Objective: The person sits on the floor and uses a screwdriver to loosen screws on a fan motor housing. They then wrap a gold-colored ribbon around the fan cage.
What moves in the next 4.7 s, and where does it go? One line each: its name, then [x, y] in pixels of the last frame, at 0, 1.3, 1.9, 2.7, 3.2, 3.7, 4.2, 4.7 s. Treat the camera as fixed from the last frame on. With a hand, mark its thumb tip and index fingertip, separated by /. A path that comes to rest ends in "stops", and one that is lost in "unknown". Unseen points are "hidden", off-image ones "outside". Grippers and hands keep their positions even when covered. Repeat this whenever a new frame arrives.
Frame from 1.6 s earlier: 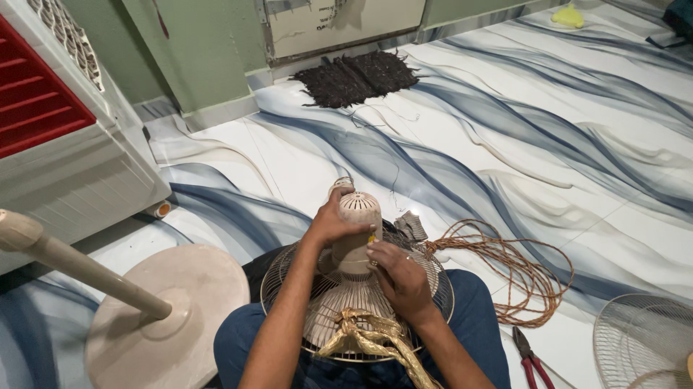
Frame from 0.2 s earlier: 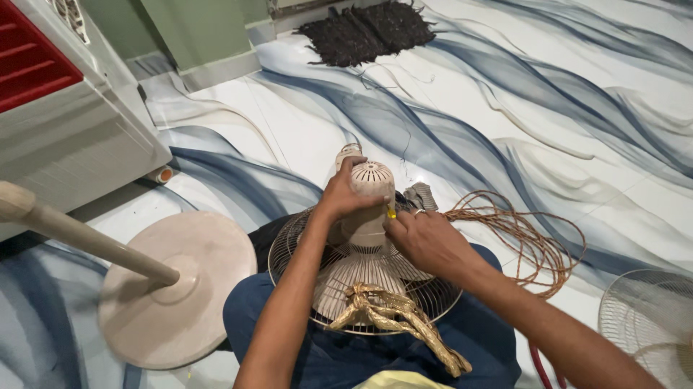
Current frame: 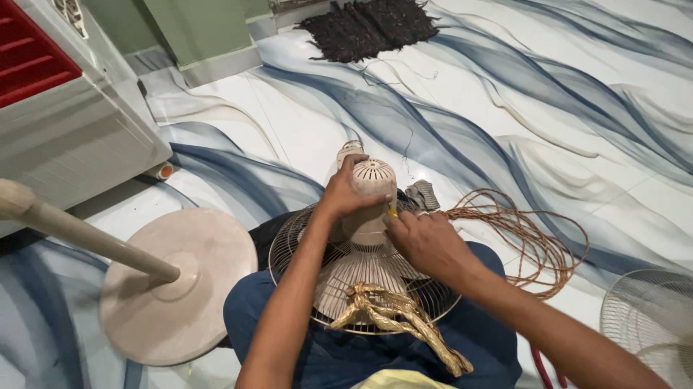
left hand: [388, 200]/[364, 157] [387, 200]/[362, 156] [389, 199]/[364, 155] [385, 203]/[363, 156] [385, 204]/[368, 154] [389, 203]/[390, 190] stops
right hand: [392, 237]/[392, 216] [393, 230]/[405, 206] [394, 219]/[417, 227] [409, 223]/[415, 217] [406, 217]/[416, 217] [397, 215]/[415, 222] [397, 211]/[414, 219] [397, 211]/[411, 218]

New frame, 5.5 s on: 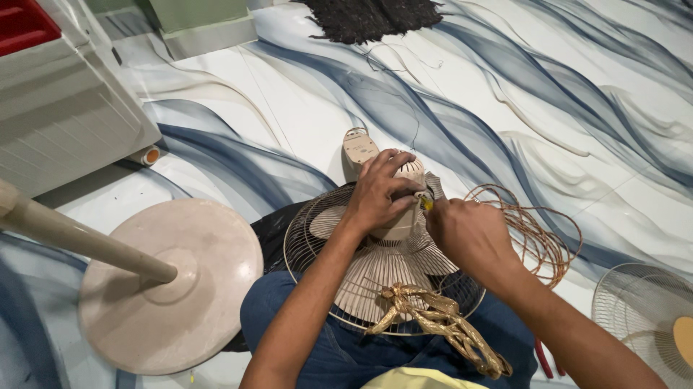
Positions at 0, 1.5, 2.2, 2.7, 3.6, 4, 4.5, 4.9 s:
yellow-handled screwdriver: [428, 204] [447, 230] [499, 199] [482, 211] [486, 227] stops
beige fan head with wire cage: [388, 240] [393, 242] [408, 232] [402, 229] [400, 234] [399, 237] stops
gray striped cloth: [434, 186] [434, 186] [434, 186] [434, 186] [438, 186] [453, 186] [436, 186] [437, 188]
left hand: [415, 203]/[420, 191] [416, 203]/[420, 160] [400, 186]/[394, 159] [379, 188]/[369, 169] [377, 198]/[369, 184] [388, 215]/[369, 170] stops
right hand: [428, 214]/[445, 224] [427, 228]/[429, 213] [503, 209]/[500, 203] [481, 212]/[483, 214] [437, 191]/[444, 188] [452, 182]/[450, 180] [427, 201]/[427, 187] [427, 207]/[425, 185]

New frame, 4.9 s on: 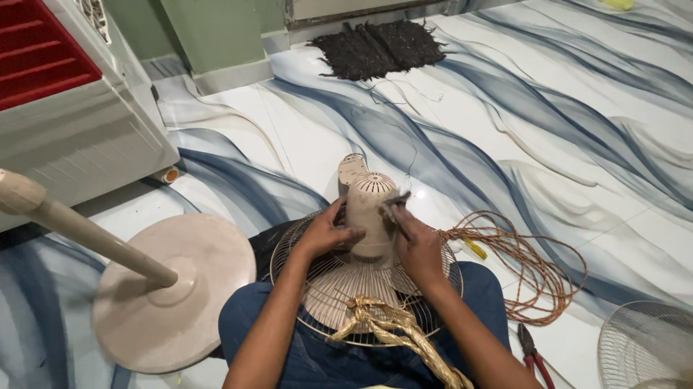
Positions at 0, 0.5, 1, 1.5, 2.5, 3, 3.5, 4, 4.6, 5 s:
gray striped cloth: [394, 205] [369, 209] [395, 222] [356, 247] [397, 256] [424, 265] [420, 276] [399, 289] hidden hidden
gold ribbon: [388, 326] [388, 326] [388, 326] [388, 326] [388, 326] [394, 277] [308, 316] outside [260, 350] [257, 345]
left hand: [363, 233]/[350, 194] [355, 237]/[345, 197] [361, 239]/[343, 197] [348, 217]/[346, 196] [358, 248]/[342, 210] [379, 289]/[376, 266] [249, 309]/[260, 262] [319, 319]/[311, 307] [334, 313]/[329, 302] [341, 300]/[338, 282]
right hand: [395, 225]/[391, 204] [371, 239]/[372, 231] [399, 237]/[400, 223] [364, 266]/[348, 261] [408, 274]/[392, 261] [430, 271]/[421, 263] [434, 270]/[422, 264] [378, 293]/[372, 274] [350, 286]/[355, 278] [364, 302]/[360, 287]

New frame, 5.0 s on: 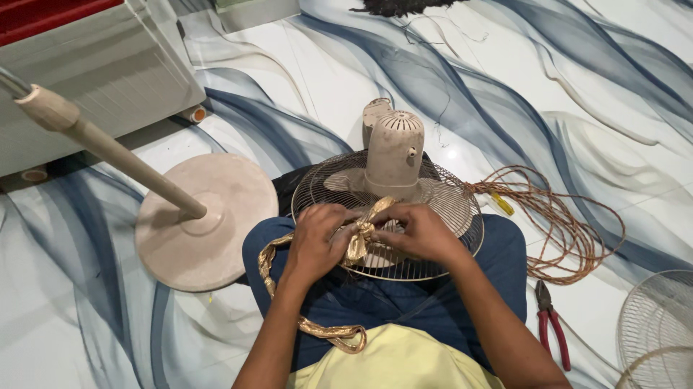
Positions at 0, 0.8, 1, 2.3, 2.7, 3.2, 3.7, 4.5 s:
gray striped cloth: hidden [407, 257] hidden hidden hidden [418, 296] [450, 317] [468, 328]
gold ribbon: [276, 265] [284, 261] [280, 260] [292, 260] [297, 271] [294, 277] [299, 261] [299, 251]
left hand: [356, 231]/[355, 214] [360, 271]/[370, 256] [372, 281]/[371, 262] [383, 246]/[383, 239] [381, 238]/[382, 234] [403, 286]/[391, 226] [410, 266]/[405, 242] [401, 251]/[406, 236]
right hand: [380, 237]/[377, 222] [391, 234]/[381, 213] [389, 240]/[376, 225] [404, 258]/[397, 244] [401, 262]/[398, 247] [411, 266]/[422, 277] [432, 280]/[444, 293] [450, 301]/[453, 300]

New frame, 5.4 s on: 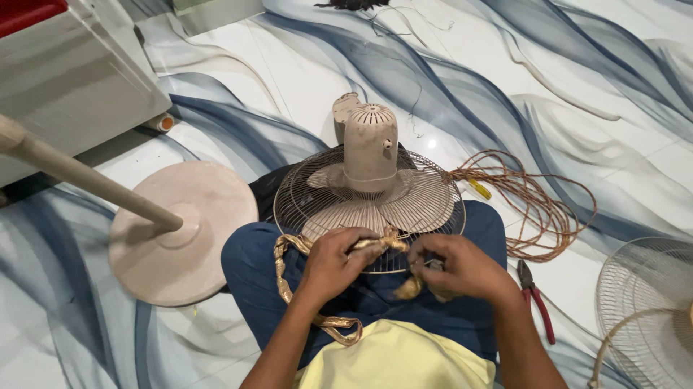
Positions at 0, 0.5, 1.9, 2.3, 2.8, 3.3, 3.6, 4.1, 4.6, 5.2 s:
gray striped cloth: [440, 292] [430, 229] [424, 250] [432, 268] [432, 272] [437, 262] [434, 253] [436, 252] hidden hidden
gold ribbon: [281, 252] [293, 234] [308, 226] [306, 221] [308, 223] [311, 223] [311, 223] [317, 223] [322, 217] [322, 205]
left hand: [376, 250]/[375, 236] [377, 214]/[376, 207] [413, 210]/[408, 202] [405, 225]/[388, 209] [395, 231]/[407, 212] [398, 223]/[407, 208] [401, 226]/[400, 206] [409, 222]/[414, 213] [410, 220]/[411, 213] [404, 222]/[400, 208]
right hand: [419, 271]/[415, 260] [414, 212]/[415, 202] [407, 237]/[413, 229] [410, 233]/[409, 223] [411, 234]/[414, 221] [422, 228]/[423, 213] [421, 224]/[421, 211] [426, 228]/[427, 218] [432, 237]/[427, 228] [417, 239]/[412, 224]

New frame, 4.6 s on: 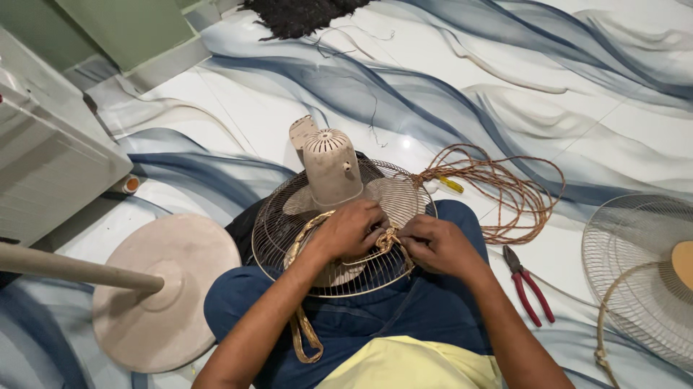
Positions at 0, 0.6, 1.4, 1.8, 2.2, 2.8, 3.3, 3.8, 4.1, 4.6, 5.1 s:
gold ribbon: [295, 246] [292, 235] [287, 234] stops
left hand: [382, 231]/[382, 224] [376, 234]/[370, 221] [371, 243]/[367, 229] [370, 243]/[368, 234] [373, 243]/[367, 227] [363, 236]/[360, 222] [375, 235]/[371, 225] [377, 232]/[369, 218] [375, 241]/[366, 225] [372, 243]/[373, 235] [374, 241]/[371, 226]
right hand: [406, 243]/[399, 236] [392, 249]/[384, 235] [384, 239]/[387, 233] [387, 236]/[388, 233] [384, 236]/[387, 233] [387, 227]/[389, 230] [389, 228]/[390, 227] [384, 230]/[393, 224] [385, 236]/[390, 228] [389, 231]/[390, 227] [388, 228]/[386, 227]

